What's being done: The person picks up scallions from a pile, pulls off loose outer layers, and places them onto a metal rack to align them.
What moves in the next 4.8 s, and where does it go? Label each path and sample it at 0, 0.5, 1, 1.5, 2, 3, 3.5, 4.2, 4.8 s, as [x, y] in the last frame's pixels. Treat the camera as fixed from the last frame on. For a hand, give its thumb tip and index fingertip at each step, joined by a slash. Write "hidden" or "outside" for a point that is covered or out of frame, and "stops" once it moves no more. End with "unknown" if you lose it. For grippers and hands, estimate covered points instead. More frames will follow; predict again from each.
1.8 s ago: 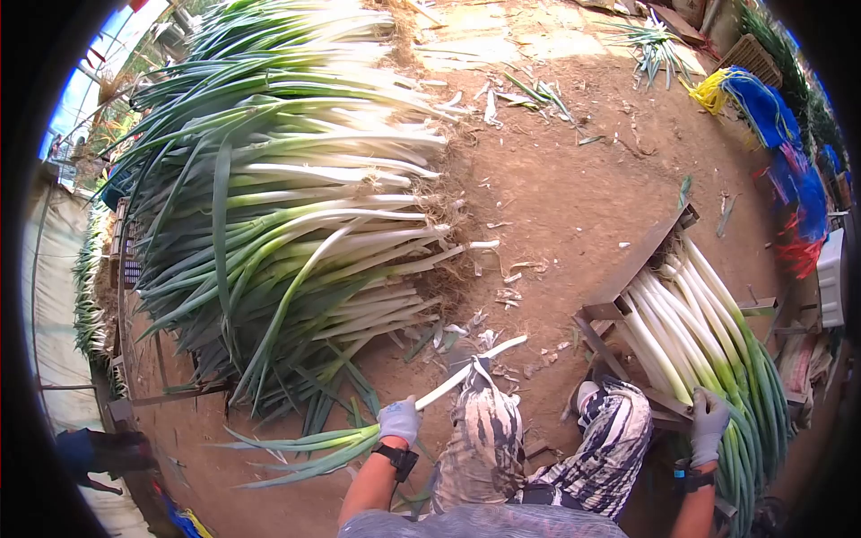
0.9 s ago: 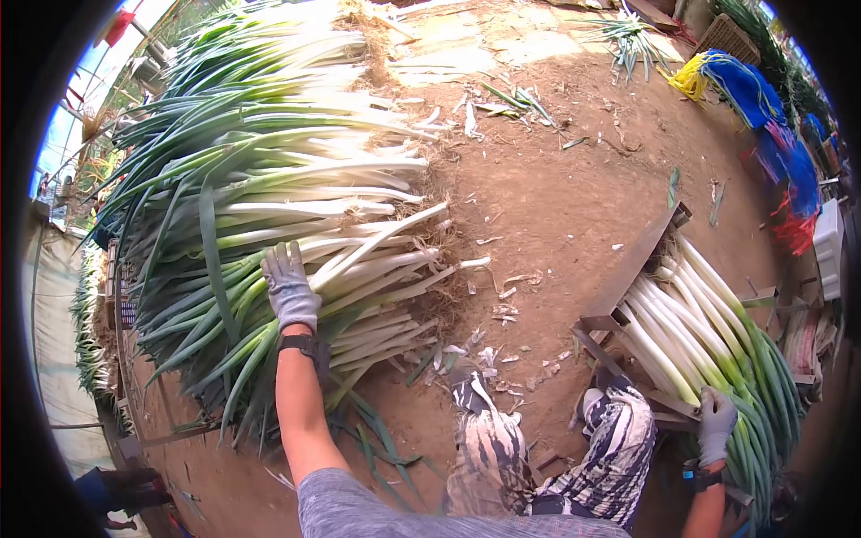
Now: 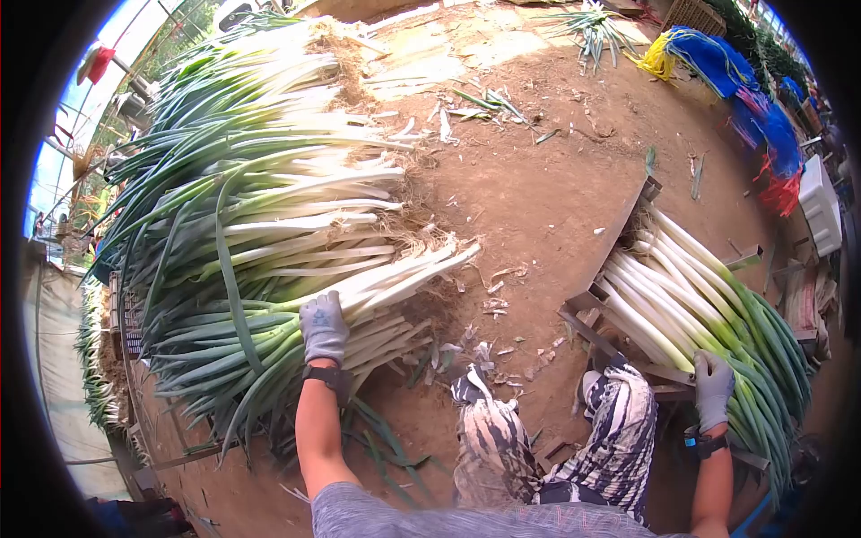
bunch of several scallions: [330, 307] [525, 481] [493, 521] [442, 531] [425, 534] outside outside outside [609, 537]
left hand: [334, 312]/[333, 302] [474, 519]/[469, 492] outside/[487, 534] outside outside outside outside/[575, 530] outside/[574, 521] outside/[573, 504]
right hand: [699, 357]/[700, 356] [685, 394]/[695, 372] [618, 525]/[605, 494] [607, 318]/[580, 316] [602, 231]/[580, 244] outside outside outside/[728, 500] [691, 522]/[699, 508]

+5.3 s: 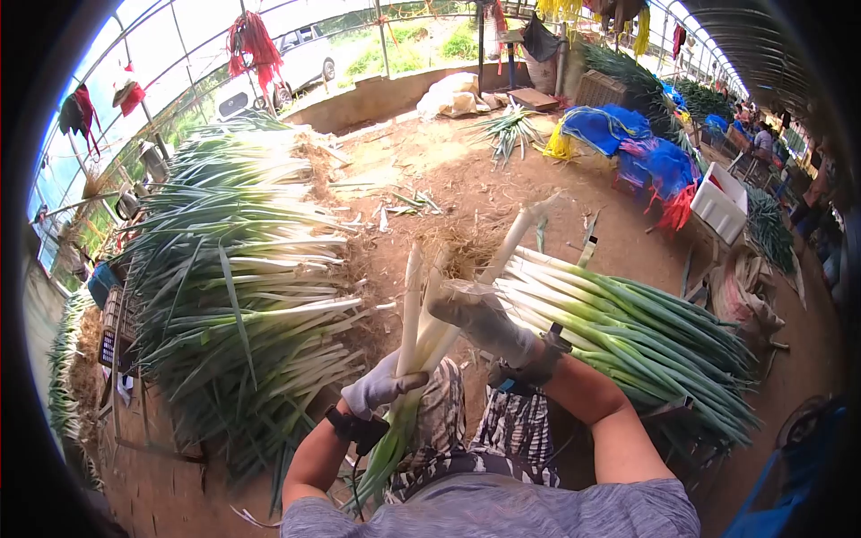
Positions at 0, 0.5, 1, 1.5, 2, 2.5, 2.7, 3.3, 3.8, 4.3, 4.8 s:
bunch of several scallions: [420, 352] [408, 338] [326, 278] [475, 157] [611, 217] [583, 303] [575, 296] [581, 292] stops
left hand: [429, 380]/[433, 361] [430, 370]/[422, 322] [348, 227]/[338, 216] [193, 104]/[240, 39] [526, 191]/[545, 167] [495, 266]/[497, 265] [488, 260]/[483, 259] [511, 270]/[521, 263] [516, 272]/[531, 261] [531, 274]/[538, 260] [517, 283]/[520, 258]
right hand: [430, 307]/[433, 307] [402, 318]/[397, 311] [335, 362]/[356, 267] [416, 153]/[427, 92] [657, 241]/[653, 208] [580, 318]/[577, 294] [578, 316]/[576, 293] [605, 293]/[609, 291] [594, 291]/[596, 285] [614, 306]/[607, 290] [590, 304]/[590, 289]

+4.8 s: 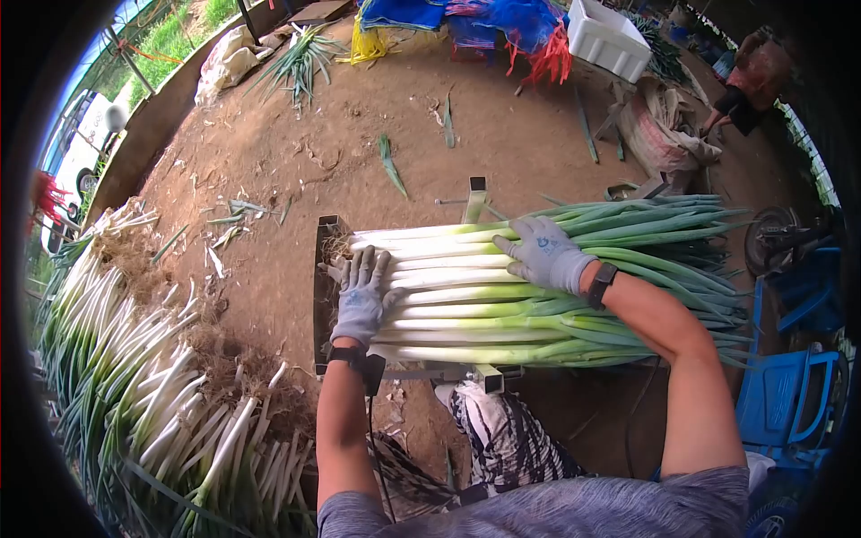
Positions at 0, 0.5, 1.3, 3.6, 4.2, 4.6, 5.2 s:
left hand: [400, 292]/[383, 252] [432, 291]/[417, 243] [435, 294]/[404, 240] [360, 500]/[346, 493] [98, 353]/[83, 300] [355, 475]/[344, 466] outside
right hand: [517, 269]/[505, 244] [498, 266]/[485, 247] [412, 252]/[415, 252] [460, 356]/[465, 347] [456, 364]/[463, 354] [456, 370]/[456, 362] [450, 371]/[456, 359]

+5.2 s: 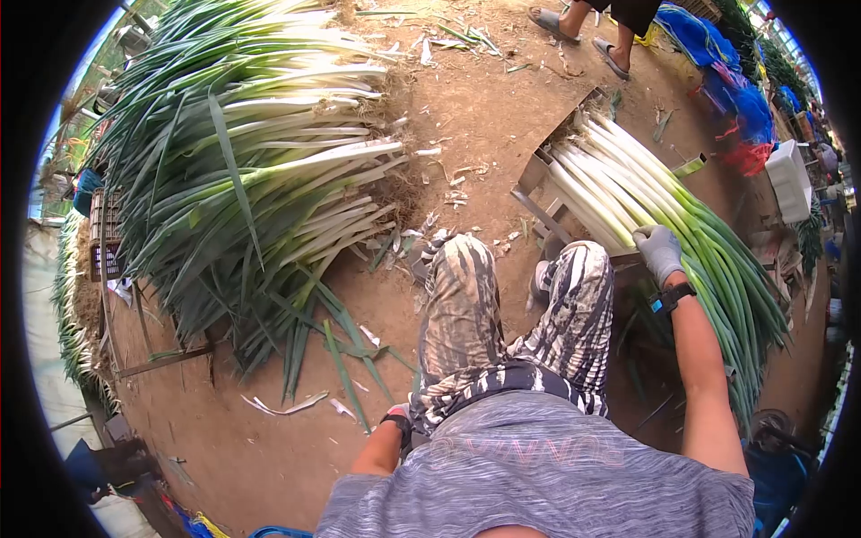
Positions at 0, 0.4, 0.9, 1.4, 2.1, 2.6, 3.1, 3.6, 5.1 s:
pair of thick scallions: hidden hidden hidden hidden hidden hidden hidden [250, 177] [362, 283]
left hand: [439, 406]/[437, 411] [474, 379]/[470, 389] [446, 346]/[444, 363] [416, 303]/[421, 317] [436, 262]/[437, 248] [458, 259]/[425, 222] [539, 256]/[507, 207] [421, 251]/[419, 244] [368, 297]/[361, 282]
right hand: [636, 234]/[637, 234] [639, 241]/[638, 235] [649, 242]/[644, 234] [651, 244]/[649, 233] [679, 239]/[673, 228] [686, 238]/[674, 233] [676, 238]/[667, 233] [682, 236]/[674, 228] [686, 237]/[680, 230]

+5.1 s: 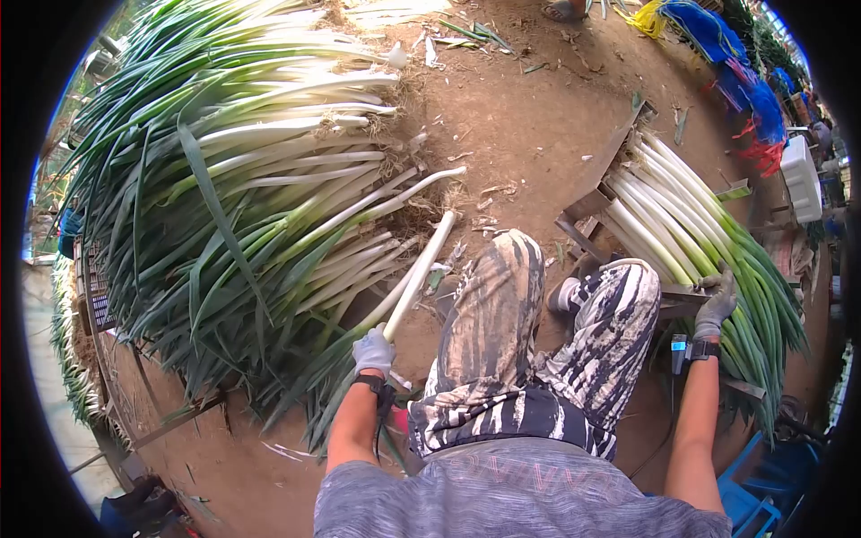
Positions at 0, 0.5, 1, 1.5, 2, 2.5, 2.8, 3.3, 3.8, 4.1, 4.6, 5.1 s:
pair of thick scallions: [383, 334] [386, 302] [404, 303] [407, 326] [397, 326] [419, 330] [425, 340] [417, 367] [396, 325] [405, 327] outside hidden
left hand: [391, 343]/[382, 326] [388, 317]/[382, 304] [406, 325]/[403, 321] [392, 389]/[410, 359] [396, 359]/[401, 340] [417, 365]/[418, 342] [420, 378]/[419, 359] [417, 392]/[416, 381] [405, 319]/[421, 300] [421, 279]/[431, 248] unknown
right hand: [729, 269]/[721, 259] [731, 274]/[723, 267] [727, 274]/[716, 265] [545, 239]/[595, 131] [641, 56]/[633, 57] [501, 143]/[529, 110] [535, 132]/[544, 129] [636, 67]/[639, 61] [397, 369]/[384, 332] [394, 323]/[381, 293] [273, 280]/[269, 138] unknown

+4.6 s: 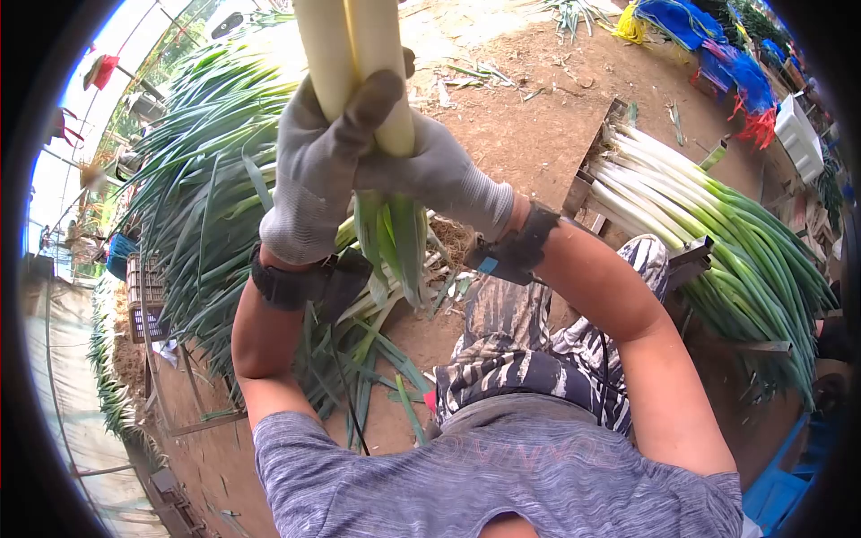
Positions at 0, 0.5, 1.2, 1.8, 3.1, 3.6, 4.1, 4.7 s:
pair of thick scallions: [377, 141] hidden [743, 267] [708, 253] [739, 281] stops
right hand: [350, 178]/[348, 127] [608, 27]/outside [746, 280]/[747, 265] [715, 269]/[712, 256] [739, 318]/[768, 284] [738, 312]/[765, 279] [779, 297]/[797, 297] [806, 319]/[809, 341]

